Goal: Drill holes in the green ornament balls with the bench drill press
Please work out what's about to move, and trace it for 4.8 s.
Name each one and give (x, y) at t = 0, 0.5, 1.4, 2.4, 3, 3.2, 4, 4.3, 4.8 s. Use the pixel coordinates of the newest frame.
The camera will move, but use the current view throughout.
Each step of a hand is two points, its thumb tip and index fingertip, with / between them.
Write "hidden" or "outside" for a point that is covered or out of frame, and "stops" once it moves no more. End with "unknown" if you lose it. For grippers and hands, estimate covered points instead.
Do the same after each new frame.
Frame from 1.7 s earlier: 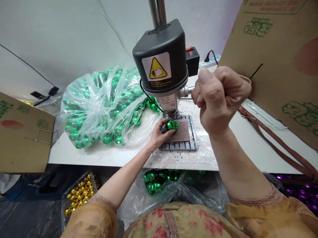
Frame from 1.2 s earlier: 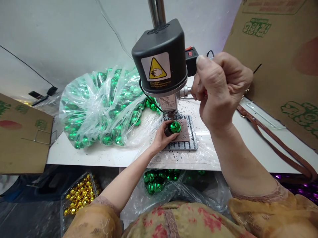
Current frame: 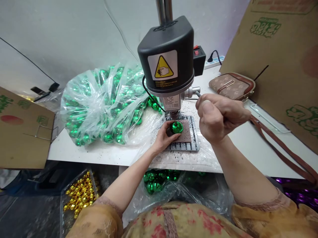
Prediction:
drill press feed lever: (197, 97) (199, 97) (195, 101) (192, 100) (192, 100) (192, 100) (196, 98) (195, 98) (199, 94)
green ornament ball: (177, 128) (177, 128) (150, 181) hidden hidden hidden hidden hidden hidden
green ornament ball: hidden hidden hidden (138, 117) (155, 125) (155, 124) (172, 126) (174, 126) (177, 127)
left hand: (182, 133)/(175, 122) (181, 133)/(175, 122) (146, 193)/(152, 187) (136, 125)/(143, 121) (154, 131)/(153, 125) (157, 128)/(157, 120) (172, 128)/(169, 120) (175, 130)/(171, 121) (178, 131)/(173, 122)
right hand: (202, 103)/(212, 121) (198, 109)/(211, 126) (211, 64)/(220, 99) (207, 77)/(219, 111) (207, 83)/(216, 109) (207, 82)/(215, 109) (209, 83)/(216, 108) (208, 84)/(218, 109) (214, 26)/(219, 78)

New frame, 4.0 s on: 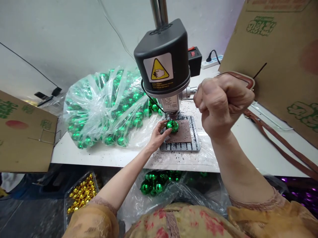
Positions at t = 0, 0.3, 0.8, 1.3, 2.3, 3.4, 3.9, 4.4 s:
green ornament ball: (172, 126) (174, 126) (177, 128) (176, 128) (177, 128) (153, 183) hidden hidden
green ornament ball: hidden hidden hidden hidden hidden hidden (152, 104) (160, 128)
left hand: (172, 128)/(169, 121) (175, 130)/(171, 122) (178, 132)/(173, 122) (180, 133)/(174, 123) (180, 133)/(174, 123) (151, 187)/(158, 183) (157, 113)/(159, 105) (158, 127)/(159, 121)
right hand: (202, 84)/(213, 108) (201, 85)/(214, 109) (203, 30)/(213, 78) (198, 82)/(215, 109) (195, 111)/(211, 127) (203, 67)/(217, 102) (202, 66)/(212, 103) (199, 67)/(215, 100)

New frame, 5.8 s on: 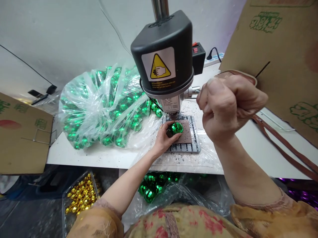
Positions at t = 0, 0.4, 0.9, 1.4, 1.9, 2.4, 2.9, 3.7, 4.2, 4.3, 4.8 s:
drill press feed lever: (195, 97) (196, 96) (198, 96) (194, 101) (193, 105) (195, 99) (194, 100) (197, 102) (199, 99) stops
green ornament ball: (177, 128) (177, 128) (177, 129) (177, 129) (161, 187) hidden hidden hidden hidden hidden hidden
green ornament ball: (159, 113) (159, 113) (159, 113) (159, 113) (159, 113) (159, 113) (156, 114) (167, 130) (172, 126) (173, 127) (176, 125)
left hand: (181, 133)/(175, 122) (180, 133)/(174, 122) (181, 133)/(175, 122) (181, 133)/(175, 123) (159, 197)/(167, 188) (154, 151)/(162, 150) (158, 119)/(159, 110) (167, 128)/(165, 120) (174, 131)/(172, 119) (172, 129)/(172, 120) (177, 130)/(169, 116)
right hand: (204, 81)/(219, 114) (204, 95)/(216, 120) (201, 108)/(216, 128) (205, 84)/(215, 115) unknown

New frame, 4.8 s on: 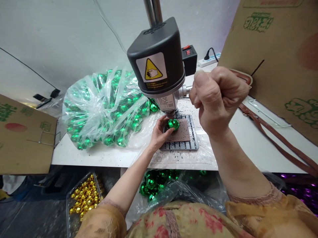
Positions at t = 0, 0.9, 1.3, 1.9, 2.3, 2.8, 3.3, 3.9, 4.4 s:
drill press feed lever: (188, 97) (188, 97) (186, 97) (189, 94) (191, 94) (186, 96) (187, 99) (189, 101) (189, 104)
green ornament ball: (173, 124) (175, 127) (175, 127) (174, 127) (174, 127) (174, 127) (167, 177) hidden hidden
left hand: (175, 128)/(168, 115) (179, 133)/(173, 122) (178, 134)/(172, 122) (178, 133)/(173, 122) (178, 133)/(172, 122) (179, 133)/(173, 122) (174, 182)/(178, 170) (185, 203)/(186, 192) (194, 210)/(197, 207)
right hand: (194, 74)/(207, 104) (190, 47)/(207, 87) (194, 85)/(209, 112) (194, 100)/(206, 121) (192, 105)/(204, 124) (193, 85)/(205, 111) (193, 62)/(207, 87) (198, 65)/(208, 89) (199, 68)/(203, 99)

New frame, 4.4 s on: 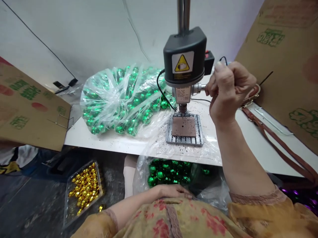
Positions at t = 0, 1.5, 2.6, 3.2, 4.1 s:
drill press feed lever: (205, 91) (200, 88) (200, 88) (200, 91) (202, 90)
green ornament ball: hidden hidden (162, 112) (173, 116) (180, 118)
left hand: (192, 199)/(194, 199) (143, 117)/(143, 112) (159, 105)/(161, 105) (171, 113)/(169, 111) (181, 118)/(176, 114)
right hand: (219, 62)/(217, 89) (212, 73)/(211, 99) (213, 76)/(213, 101) (213, 77)/(214, 100) (215, 70)/(217, 97)

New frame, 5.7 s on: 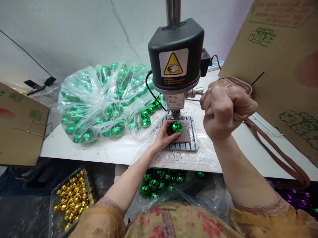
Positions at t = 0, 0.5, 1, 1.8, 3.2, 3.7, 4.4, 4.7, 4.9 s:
drill press feed lever: (198, 99) (201, 97) stops
green ornament ball: (177, 127) (177, 127) (177, 127) (178, 182) hidden hidden hidden hidden hidden
green ornament ball: (146, 122) (146, 122) (146, 122) (146, 122) (156, 125) (161, 131) (173, 124) (175, 124) (176, 125)
left hand: (181, 133)/(176, 122) (182, 133)/(176, 122) (182, 132)/(176, 122) (182, 192)/(185, 178) (158, 126)/(160, 121) (165, 132)/(162, 126) (172, 126)/(168, 119) (176, 129)/(171, 119) (178, 131)/(173, 120)
right hand: (215, 88)/(219, 114) (209, 102)/(216, 121) (211, 100)/(217, 122) (222, 55)/(222, 86) (228, 53)/(221, 91) (226, 53)/(221, 91) (228, 54)/(221, 93) stops

